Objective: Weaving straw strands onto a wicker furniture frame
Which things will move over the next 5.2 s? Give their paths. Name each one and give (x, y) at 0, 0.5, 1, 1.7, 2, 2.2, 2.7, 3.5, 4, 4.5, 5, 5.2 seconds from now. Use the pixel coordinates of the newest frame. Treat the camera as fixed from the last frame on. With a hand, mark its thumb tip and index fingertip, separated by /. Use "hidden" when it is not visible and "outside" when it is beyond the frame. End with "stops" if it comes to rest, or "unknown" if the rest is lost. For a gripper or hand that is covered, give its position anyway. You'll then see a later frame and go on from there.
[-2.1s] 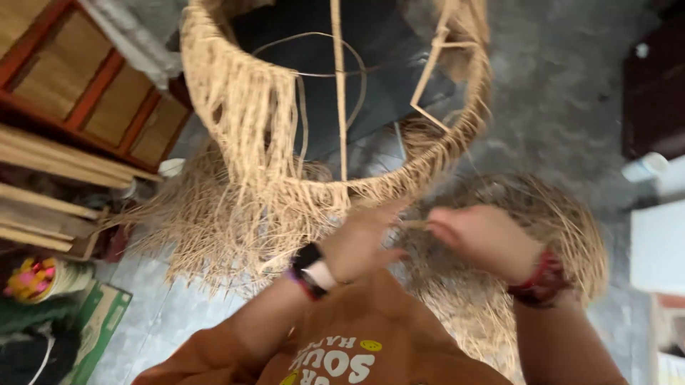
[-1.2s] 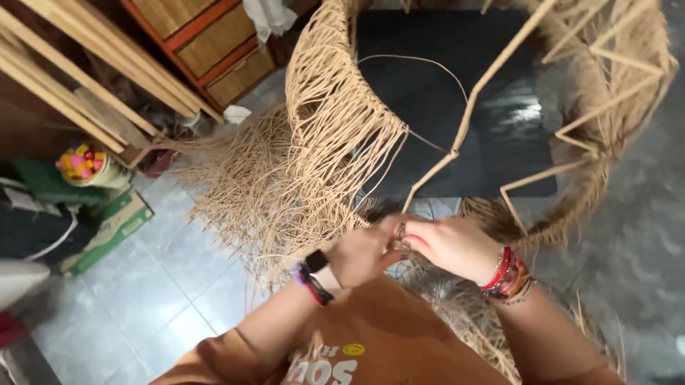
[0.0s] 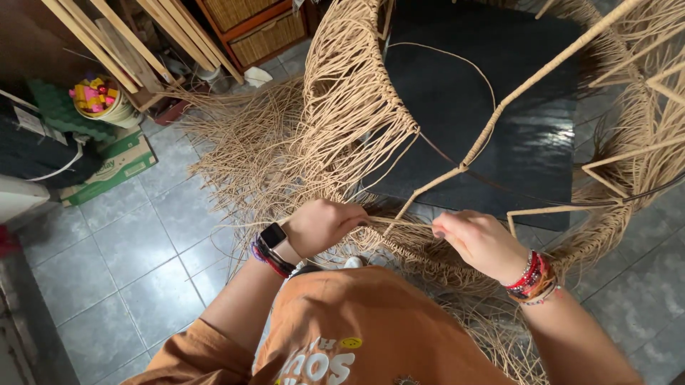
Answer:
tan straw strand: (402, 222) (456, 222) (434, 140) (428, 176) (436, 172) (448, 174) (442, 172) (424, 184) (425, 188) (421, 181) (421, 185) (423, 189)
left hand: (363, 221)/(369, 217) (371, 237)/(388, 230) (414, 169)/(428, 143) (415, 197)/(416, 193) (419, 193)/(418, 192) (444, 167)/(443, 166) (432, 201)/(430, 190) (412, 236)/(410, 243) (408, 256)/(402, 262) (398, 194)/(400, 205) (412, 220)/(419, 235) (403, 233)/(400, 246)
right hand: (440, 232)/(435, 229) (488, 206)/(465, 211) (449, 148)/(450, 150) (436, 192)/(424, 184) (422, 210)/(423, 199) (443, 191)/(448, 195) (444, 191)/(436, 193) (427, 188)/(423, 183) (433, 188)/(426, 180) (428, 188)/(425, 180) (420, 190)/(413, 178) (423, 191)/(414, 179)

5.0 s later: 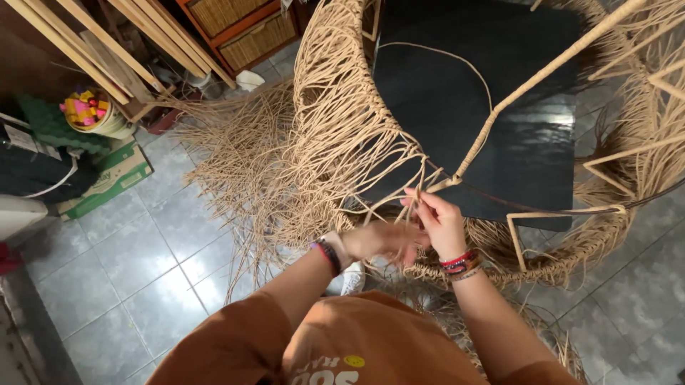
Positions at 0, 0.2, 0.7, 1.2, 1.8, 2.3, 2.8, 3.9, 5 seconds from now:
tan straw strand: (416, 198) (419, 200) (420, 196) (410, 199) (414, 195) (416, 195) (416, 195) (421, 192) (424, 172)
left hand: (408, 235)/(416, 250) (400, 246)/(398, 258) (371, 270)/(366, 282) (408, 221)/(417, 221) (401, 229)/(398, 247) (393, 234)/(392, 243) (398, 239)/(396, 242) (422, 159)/(427, 152) (440, 122)/(436, 126)

